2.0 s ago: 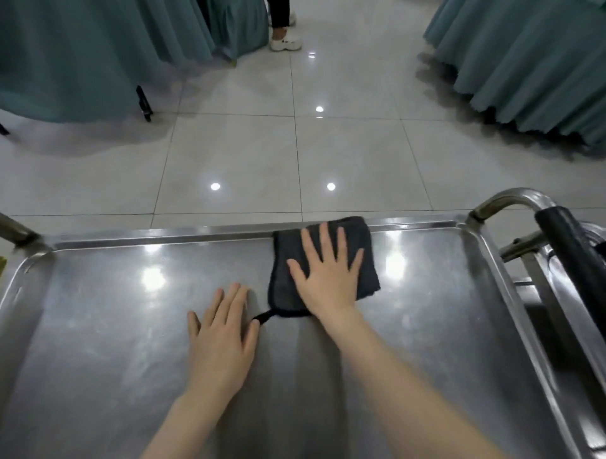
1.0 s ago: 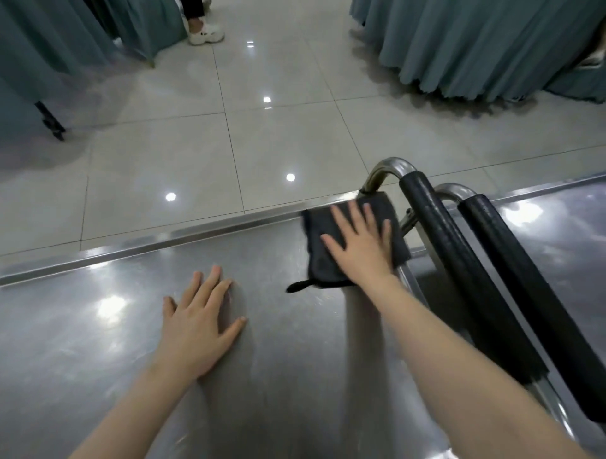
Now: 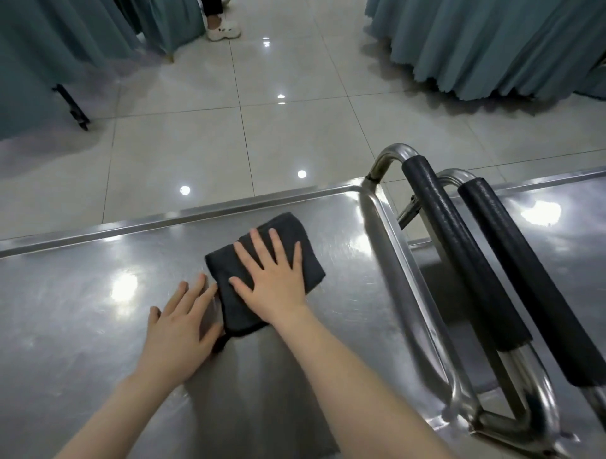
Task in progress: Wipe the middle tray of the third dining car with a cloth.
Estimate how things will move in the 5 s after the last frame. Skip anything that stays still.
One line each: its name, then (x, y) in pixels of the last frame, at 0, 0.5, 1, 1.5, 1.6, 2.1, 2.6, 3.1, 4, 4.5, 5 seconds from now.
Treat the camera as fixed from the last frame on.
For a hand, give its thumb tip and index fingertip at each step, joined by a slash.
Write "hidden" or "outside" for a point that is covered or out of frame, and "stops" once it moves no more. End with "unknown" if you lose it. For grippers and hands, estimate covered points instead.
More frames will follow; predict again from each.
dark grey cleaning cloth: (264, 273) (360, 304) (389, 308) (253, 334) (316, 328) (87, 345) (192, 340) (111, 360) (52, 400) outside outside
left hand: (221, 322)/(214, 282) (215, 340)/(209, 301) (214, 359)/(203, 315) (147, 420)/(145, 370) (111, 430)/(110, 379) outside/(44, 419) outside outside outside outside outside
right hand: (237, 277)/(243, 243) (330, 292)/(353, 265) (359, 300)/(375, 269) (224, 336)/(235, 294) (289, 321)/(312, 286) (43, 360)/(61, 315) (156, 332)/(186, 296) (73, 371)/(92, 323) (12, 391)/(59, 347) outside outside

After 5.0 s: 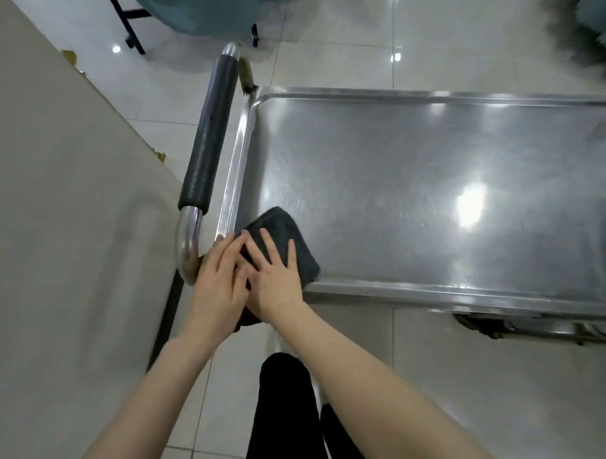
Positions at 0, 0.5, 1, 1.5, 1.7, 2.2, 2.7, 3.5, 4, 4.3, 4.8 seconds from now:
dark grey cleaning cloth: (271, 263) (435, 288) (519, 295) (409, 249) (515, 240) (466, 219) outside (567, 301) outside (602, 369) (455, 421)
left hand: (242, 266)/(243, 234) (315, 303)/(311, 276) (386, 281)/(384, 256) (369, 236)/(368, 216) (406, 234)/(405, 213) (426, 221)/(420, 200) (529, 265)/(522, 238) (529, 326)/(526, 292) (577, 355)/(575, 315) (587, 393)/(571, 335) (440, 428)/(438, 404)
right hand: (236, 283)/(234, 247) (402, 307)/(404, 278) (493, 302)/(488, 276) (378, 248)/(379, 220) (486, 231)/(497, 204) (440, 220)/(441, 192) outside (545, 326)/(544, 291) outside outside/(595, 371) (458, 427)/(446, 370)

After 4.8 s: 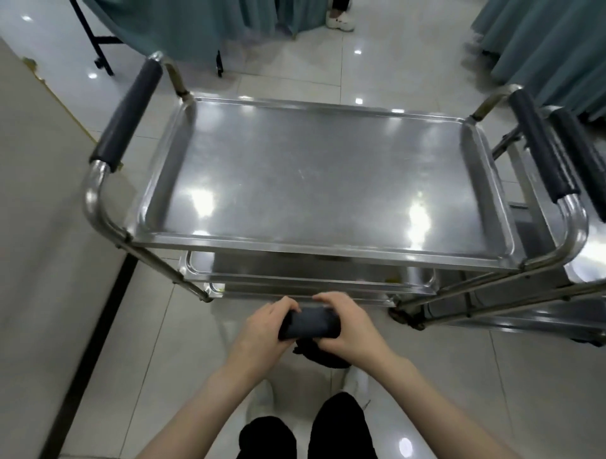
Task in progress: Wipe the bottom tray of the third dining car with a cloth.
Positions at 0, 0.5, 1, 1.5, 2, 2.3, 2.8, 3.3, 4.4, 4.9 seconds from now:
dark grey cleaning cloth: (312, 331) (252, 314) (241, 274) (240, 261) (231, 265) (237, 221) (227, 220) (214, 244) (225, 263) (243, 257)
left hand: (299, 336)/(297, 316) (247, 301)/(245, 288) (237, 263)/(236, 256) (227, 256)/(222, 243) (217, 272)/(201, 254) (218, 272)/(198, 253) (218, 276)/(196, 254) (217, 277)/(191, 254) (208, 268)/(194, 252) (229, 261)/(223, 245)
right hand: (317, 339)/(312, 296) (253, 349)/(254, 295) (256, 285)/(240, 273) (242, 265)/(237, 253) (231, 276)/(226, 259) (231, 224)/(229, 209) (220, 225)/(217, 211) (213, 249)/(204, 239) (228, 272)/(218, 261) (243, 266)/(235, 253)

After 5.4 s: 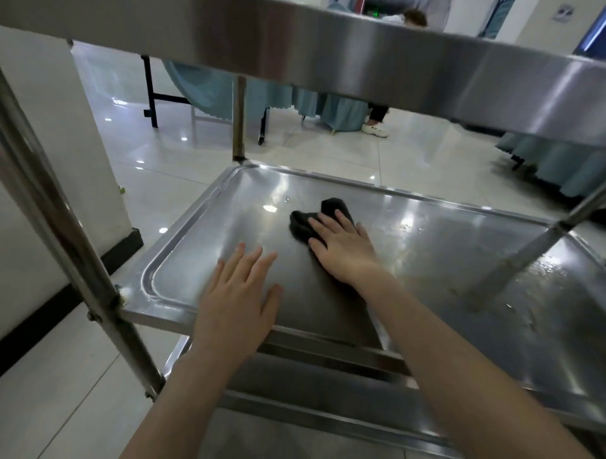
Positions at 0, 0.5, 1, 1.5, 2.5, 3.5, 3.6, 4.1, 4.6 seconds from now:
dark grey cleaning cloth: (327, 230) (376, 230) (418, 278) (479, 331) (496, 255) (589, 356) (594, 350) outside (598, 290)
left hand: (278, 283)/(275, 251) (328, 291)/(327, 256) (363, 305)/(370, 276) (430, 312)/(427, 273) (448, 325)/(454, 300) (459, 335)/(454, 312) (458, 336)/(453, 312) (564, 344)/(554, 318) (586, 353)/(562, 320)
right hand: (311, 238)/(310, 217) (360, 231)/(362, 215) (408, 287)/(401, 258) (468, 363)/(453, 323) (478, 256)/(479, 240) (584, 383)/(561, 338) (589, 368)/(564, 328) outside/(597, 330) (585, 295)/(576, 274)

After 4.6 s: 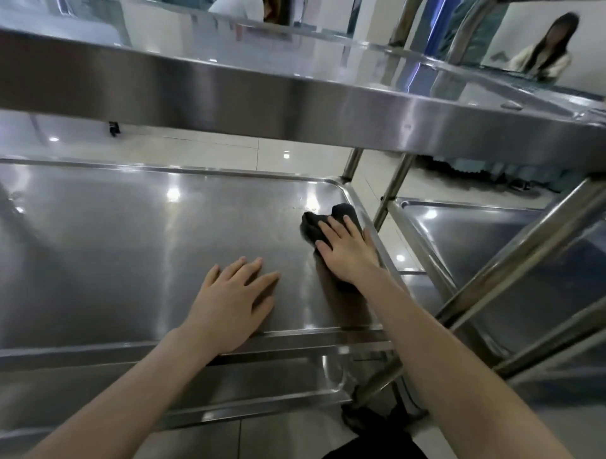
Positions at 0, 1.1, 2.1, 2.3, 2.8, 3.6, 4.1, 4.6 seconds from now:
dark grey cleaning cloth: (334, 231) (350, 229) (188, 215) (277, 214) (182, 231) (251, 250) (204, 272) (330, 299)
left hand: (272, 295)/(277, 267) (260, 297)/(267, 270) (170, 298)/(176, 267) (171, 298)/(176, 270) (166, 297)/(171, 271) (165, 297)/(169, 277) (154, 290)/(155, 287) (72, 327)/(103, 292)
right hand: (320, 238)/(323, 220) (334, 234)/(341, 218) (170, 229)/(169, 211) (266, 223)/(269, 205) (166, 249)/(164, 228) (241, 266)/(240, 240) (183, 298)/(189, 266) (307, 307)/(321, 277)

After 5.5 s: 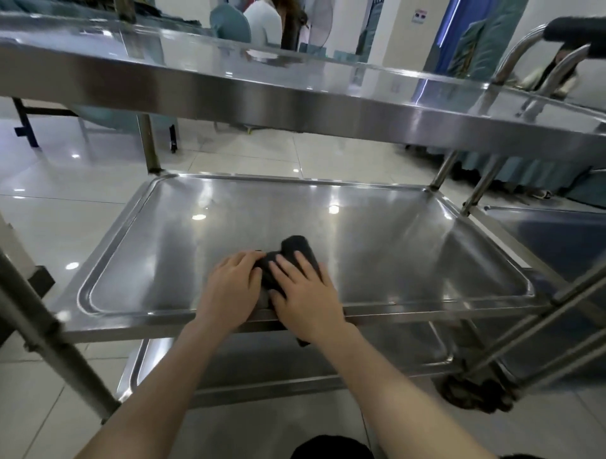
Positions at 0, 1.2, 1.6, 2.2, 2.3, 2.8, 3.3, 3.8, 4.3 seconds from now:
dark grey cleaning cloth: (289, 272) (367, 226) (294, 218) (214, 214) (249, 215) (231, 206) (287, 214) (138, 233) (140, 219)
left hand: (255, 266)/(261, 253) (229, 273)/(227, 254) (228, 268)/(222, 253) (223, 267)/(222, 255) (217, 270)/(217, 259) (154, 272)/(158, 262) (151, 270)/(140, 249) (148, 267)/(128, 232) (141, 259)/(126, 227)
right hand: (273, 289)/(272, 263) (353, 232)/(357, 217) (282, 227)/(280, 211) (203, 228)/(198, 211) (240, 225)/(236, 209) (217, 212)/(218, 197) (275, 222)/(276, 206) (135, 253)/(119, 230) (133, 236)/(122, 216)

